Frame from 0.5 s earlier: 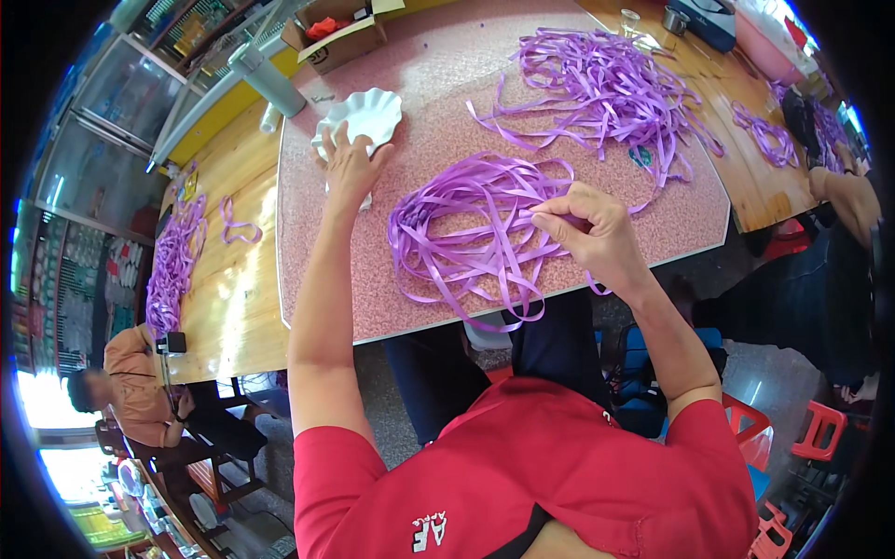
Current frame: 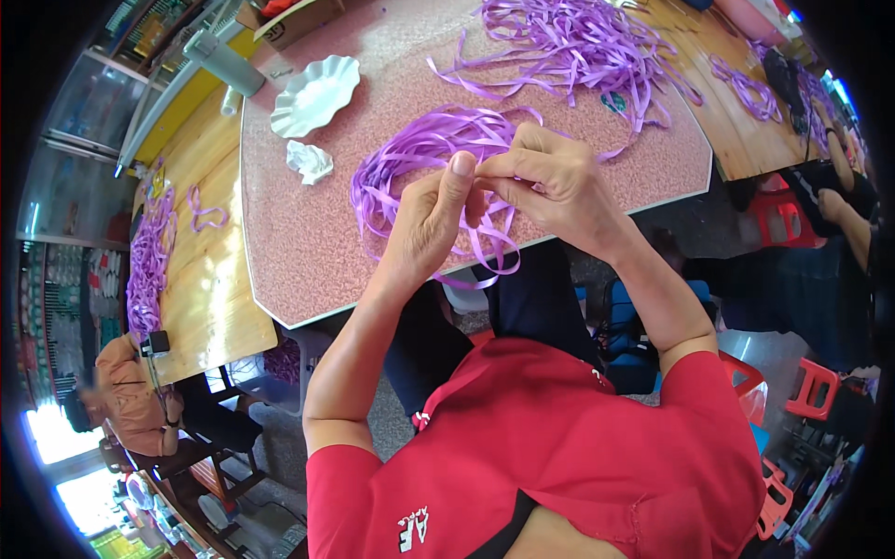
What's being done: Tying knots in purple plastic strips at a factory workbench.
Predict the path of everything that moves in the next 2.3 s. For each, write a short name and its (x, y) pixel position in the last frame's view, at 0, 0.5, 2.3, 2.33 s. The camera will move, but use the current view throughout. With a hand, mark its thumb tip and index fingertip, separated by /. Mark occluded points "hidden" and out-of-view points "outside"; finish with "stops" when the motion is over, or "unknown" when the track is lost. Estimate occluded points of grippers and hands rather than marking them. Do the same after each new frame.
purple plastic strip: (475, 169) (478, 188) (479, 175) (475, 178)
left hand: (463, 159)/(479, 195) (468, 179)/(481, 194) (457, 179)/(467, 181) (452, 174)/(467, 177)

